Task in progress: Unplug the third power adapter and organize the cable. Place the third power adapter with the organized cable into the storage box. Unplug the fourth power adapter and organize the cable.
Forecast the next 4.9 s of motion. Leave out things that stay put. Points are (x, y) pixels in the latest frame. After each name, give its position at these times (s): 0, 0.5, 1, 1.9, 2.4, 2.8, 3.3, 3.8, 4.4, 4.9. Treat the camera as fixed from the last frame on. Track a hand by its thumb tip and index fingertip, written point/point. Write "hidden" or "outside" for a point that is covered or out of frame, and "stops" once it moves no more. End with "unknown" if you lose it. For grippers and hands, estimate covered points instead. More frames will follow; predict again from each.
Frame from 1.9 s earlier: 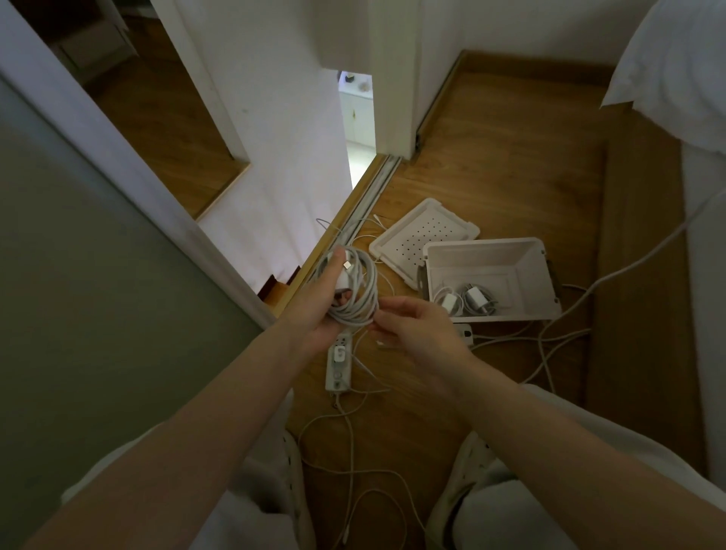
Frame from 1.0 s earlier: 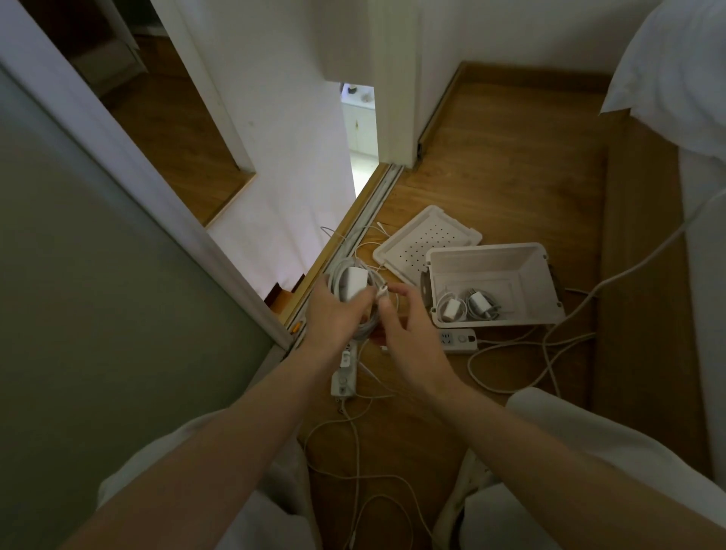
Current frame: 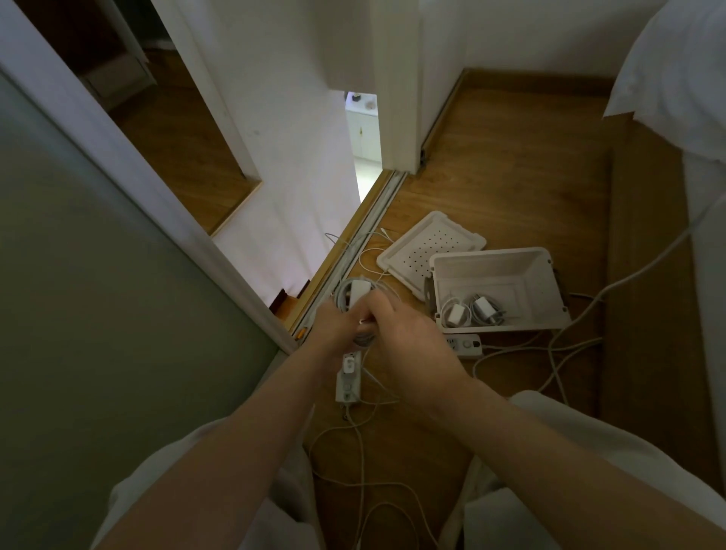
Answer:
small white power adapter with coiled cable: (360, 298) (372, 270) (370, 284) (391, 300) (443, 307) (478, 313) (460, 278) (452, 286) stops
large square white power adapter with cable: (394, 342) (394, 342) (394, 342) (394, 342) (394, 342) (394, 342) hidden hidden (398, 344) (412, 349)
left hand: (377, 305)/(360, 303) (388, 265)/(366, 241) (386, 275)/(368, 253) (394, 277)/(414, 292) (444, 302)/(436, 292) (459, 308)/(452, 301) (444, 305)/(444, 279) (440, 300)/(444, 278) (390, 346)/(398, 326) (402, 352)/(399, 341)
right hand: (370, 332)/(357, 307) (426, 283)/(415, 281) (396, 304)/(381, 316) (404, 302)/(397, 326) (457, 295)/(447, 311) (491, 306)/(493, 323) (469, 279)/(473, 295) (466, 288)/(474, 289) (390, 351)/(393, 320) (399, 351)/(400, 334)

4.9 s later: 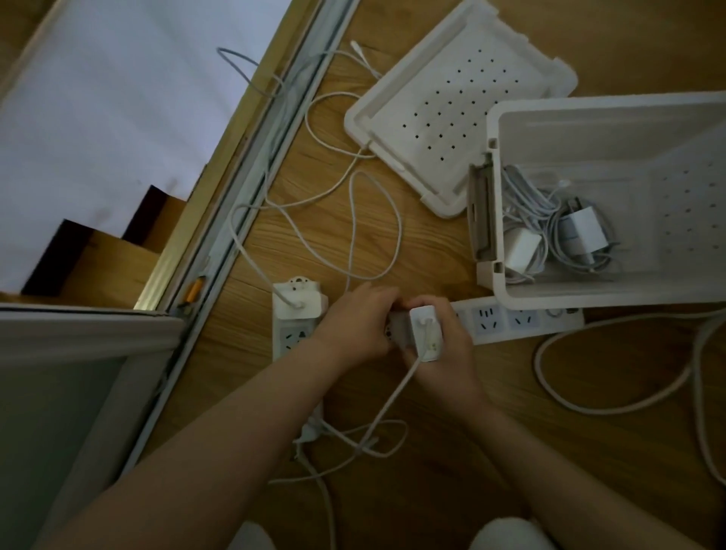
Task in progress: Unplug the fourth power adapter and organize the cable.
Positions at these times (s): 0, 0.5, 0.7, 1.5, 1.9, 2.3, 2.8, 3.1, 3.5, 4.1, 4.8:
large square white power adapter with cable: (425, 332) (429, 340) (449, 332) (453, 259) (473, 158) hidden hidden hidden hidden hidden hidden
left hand: (401, 330)/(398, 311) (406, 328)/(406, 308) (408, 336)/(407, 303) (408, 168)/(459, 228) unknown
right hand: (398, 338)/(404, 306) (400, 343)/(404, 313) (418, 335)/(429, 300) (455, 278)/(419, 187) (457, 244)/outside unknown

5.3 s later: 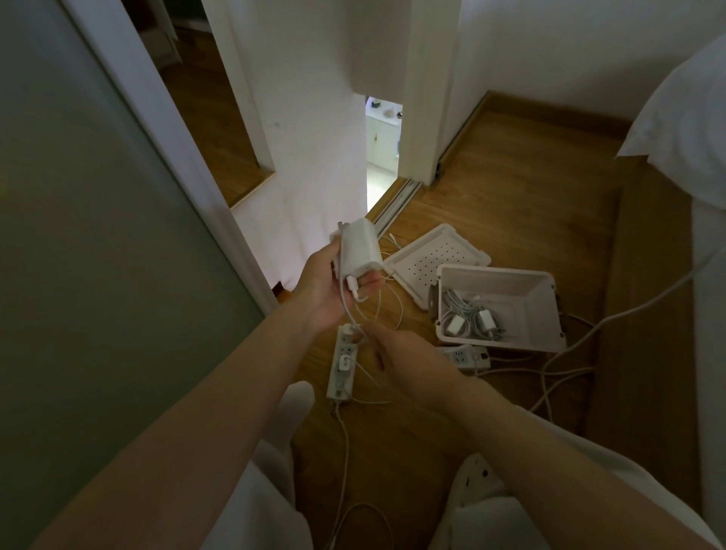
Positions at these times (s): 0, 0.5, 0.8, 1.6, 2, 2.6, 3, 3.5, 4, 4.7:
large square white power adapter with cable: (360, 248) (358, 318) (353, 298) (357, 243) (362, 306) (356, 275) (367, 258) (385, 285) (356, 312) (364, 255)
left hand: (347, 232)/(367, 244) (370, 295)/(366, 300) (359, 284)/(345, 279) (348, 227)/(377, 241) (374, 278)/(368, 301) (353, 256)/(338, 260) (355, 245)/(375, 258) (379, 257)/(402, 278) (367, 293)/(355, 302) (350, 237)/(374, 259)
right hand: (372, 357)/(349, 329) (418, 296)/(421, 310) (406, 290)/(400, 301) (391, 331)/(377, 334) (403, 294)/(412, 310) (378, 297)/(365, 298) (376, 335)/(359, 324) (393, 319)/(399, 341) (408, 292)/(422, 317) (362, 331)/(349, 322)

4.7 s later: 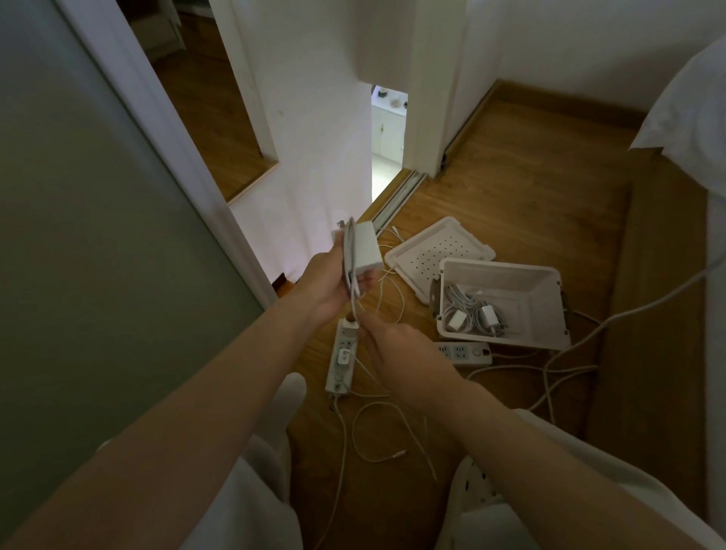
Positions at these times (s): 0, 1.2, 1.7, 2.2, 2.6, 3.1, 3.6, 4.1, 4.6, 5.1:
large square white power adapter with cable: (362, 248) (368, 289) (372, 261) (366, 244) (367, 318) (351, 284) (363, 288) (361, 266) (360, 248) (376, 263)
left hand: (348, 229)/(373, 252) (374, 267)/(360, 268) (356, 235)/(363, 257) (361, 234)/(392, 245) (387, 284)/(375, 311) (356, 244)/(364, 275) (372, 261)/(366, 273) (358, 242)/(348, 248) (350, 237)/(370, 250) (366, 239)/(390, 264)
right hand: (358, 327)/(345, 317) (408, 280)/(405, 295) (359, 325)/(349, 298) (371, 320)/(378, 341) (399, 301)/(415, 320) (412, 256)/(429, 276) (424, 266)/(425, 271) (394, 287)/(377, 280) (363, 319)/(348, 308) (373, 319)/(377, 285)

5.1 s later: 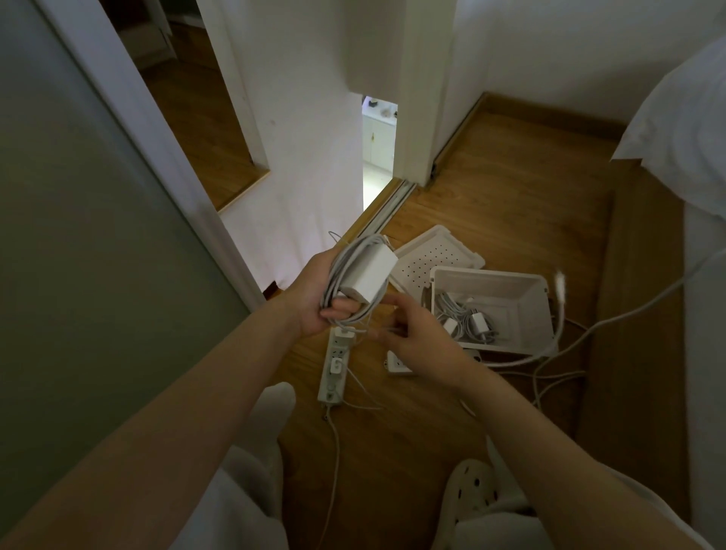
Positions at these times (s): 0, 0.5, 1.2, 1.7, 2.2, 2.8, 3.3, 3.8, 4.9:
large square white power adapter with cable: (366, 273) (377, 303) (375, 299) (352, 321) (346, 355) (359, 333) (378, 294) (373, 281) (390, 284)
left hand: (357, 251)/(380, 274) (374, 262)/(393, 293) (367, 246)/(388, 284) (371, 294)/(352, 313) (377, 333)/(345, 347) (363, 323)/(373, 308) (379, 277)/(379, 261) (363, 248)/(370, 240) (397, 308)/(389, 252)
right hand: (364, 329)/(368, 296) (375, 291)/(360, 300) (375, 290)/(366, 305) (389, 328)/(388, 294) (367, 342)/(364, 338) (369, 321)/(376, 322) (402, 284)/(404, 290) (398, 282)/(397, 294) (413, 283)/(395, 303)

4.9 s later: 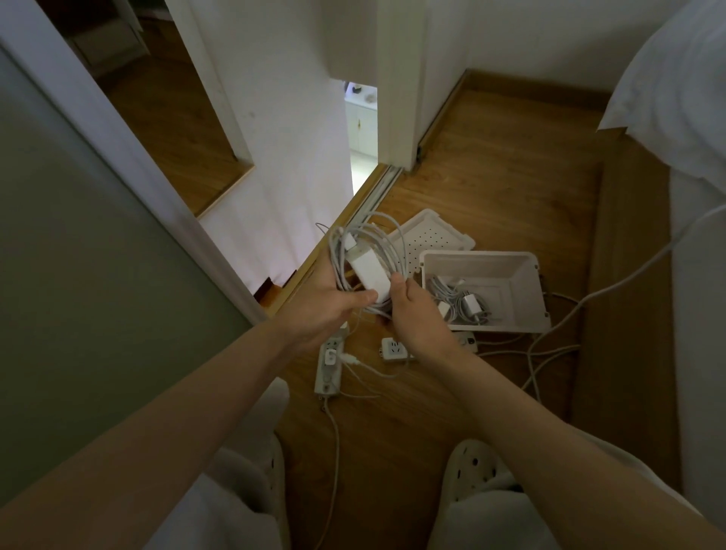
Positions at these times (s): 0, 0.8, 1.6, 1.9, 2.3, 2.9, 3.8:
large square white power adapter with cable: (370, 271) (304, 234) (356, 283) (342, 278) (336, 265) (339, 258) (350, 286)
left hand: (378, 295)/(367, 238) (303, 208)/(311, 210) (373, 260)/(379, 256) (356, 253)/(361, 246) (336, 235)/(359, 242) (332, 229)/(360, 240) (358, 256)/(373, 267)
right hand: (393, 268)/(376, 289) (350, 300)/(338, 304) (416, 282)/(403, 277) (409, 278)/(392, 281) (416, 291)/(400, 288) (418, 300)/(405, 299) (356, 287)/(353, 262)

